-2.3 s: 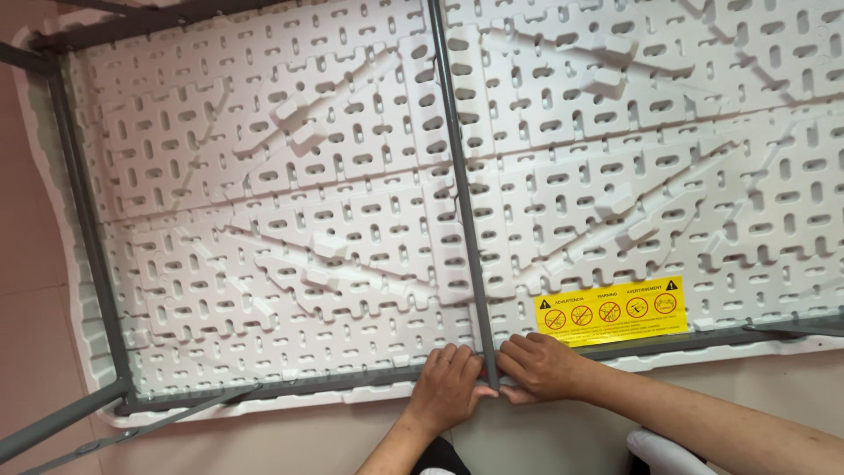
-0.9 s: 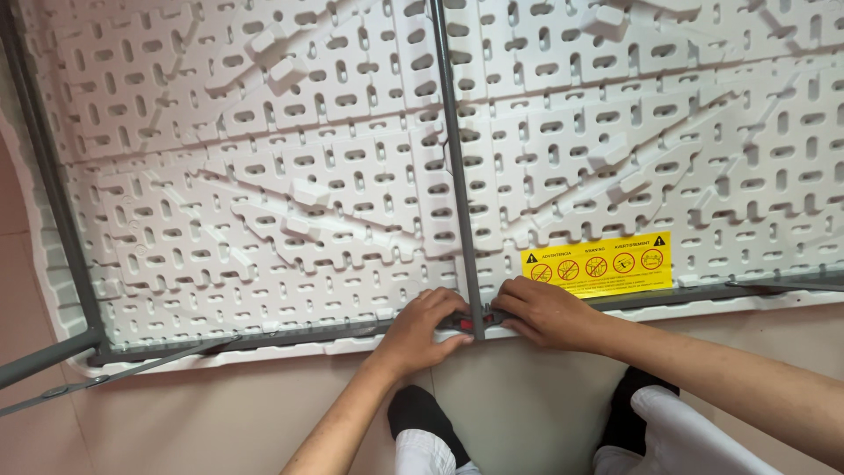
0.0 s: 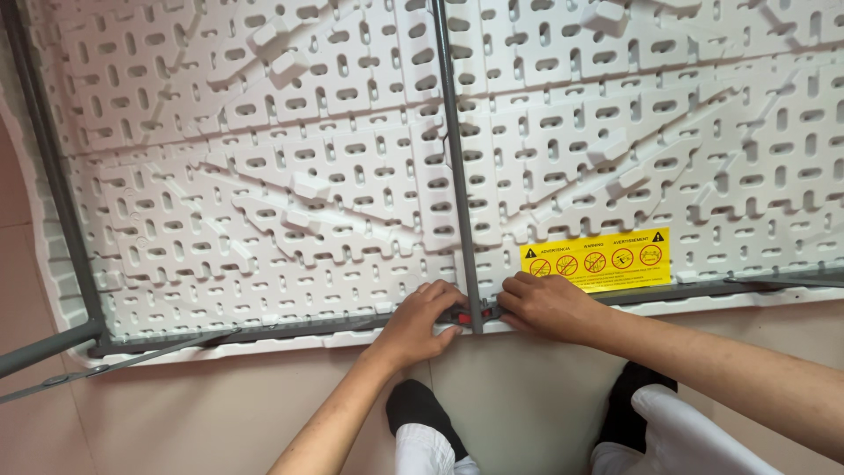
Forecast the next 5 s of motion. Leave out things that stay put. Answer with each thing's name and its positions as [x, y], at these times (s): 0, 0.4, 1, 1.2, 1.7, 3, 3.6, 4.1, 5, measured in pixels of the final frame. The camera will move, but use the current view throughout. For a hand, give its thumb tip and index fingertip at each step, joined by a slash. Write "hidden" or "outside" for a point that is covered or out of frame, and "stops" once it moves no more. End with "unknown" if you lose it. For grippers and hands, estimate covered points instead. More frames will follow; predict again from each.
left hand: [457, 332]/[463, 305] [457, 331]/[463, 305] [464, 330]/[466, 300] [465, 326]/[467, 302] [465, 329]/[465, 307] [468, 150]/[461, 153] [471, 148]/[459, 168] [451, 235]/[450, 224] [491, 321]/[471, 297]
right hand: [507, 321]/[514, 306] [506, 322]/[508, 306] [460, 253]/[465, 251] [459, 250]/[465, 247] [461, 254]/[467, 249] [464, 254]/[483, 250] [463, 257]/[483, 252] [508, 322]/[501, 298] [515, 305]/[521, 296]

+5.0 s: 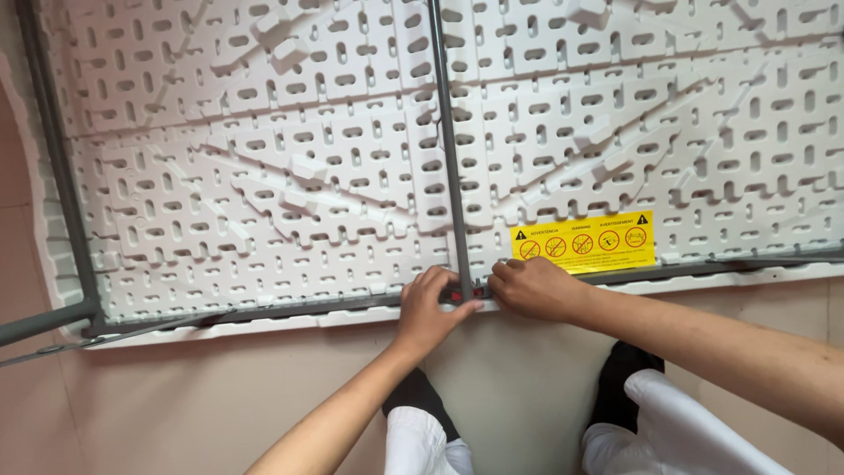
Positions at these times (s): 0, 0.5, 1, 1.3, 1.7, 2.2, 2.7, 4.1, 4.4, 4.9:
gray metal crossbar: [444, 106] [442, 99] [439, 103] [438, 79] [447, 56] stops
left hand: [478, 308]/[458, 285] [469, 295]/[450, 274] [464, 258]/[452, 253] [467, 228]/[460, 232] [415, 40]/[412, 33] outside outside outside outside outside
right hand: [501, 294]/[508, 285] [502, 291]/[504, 277] [450, 199]/[456, 188] [423, 72]/[450, 94] outside outside outside outside outside outside

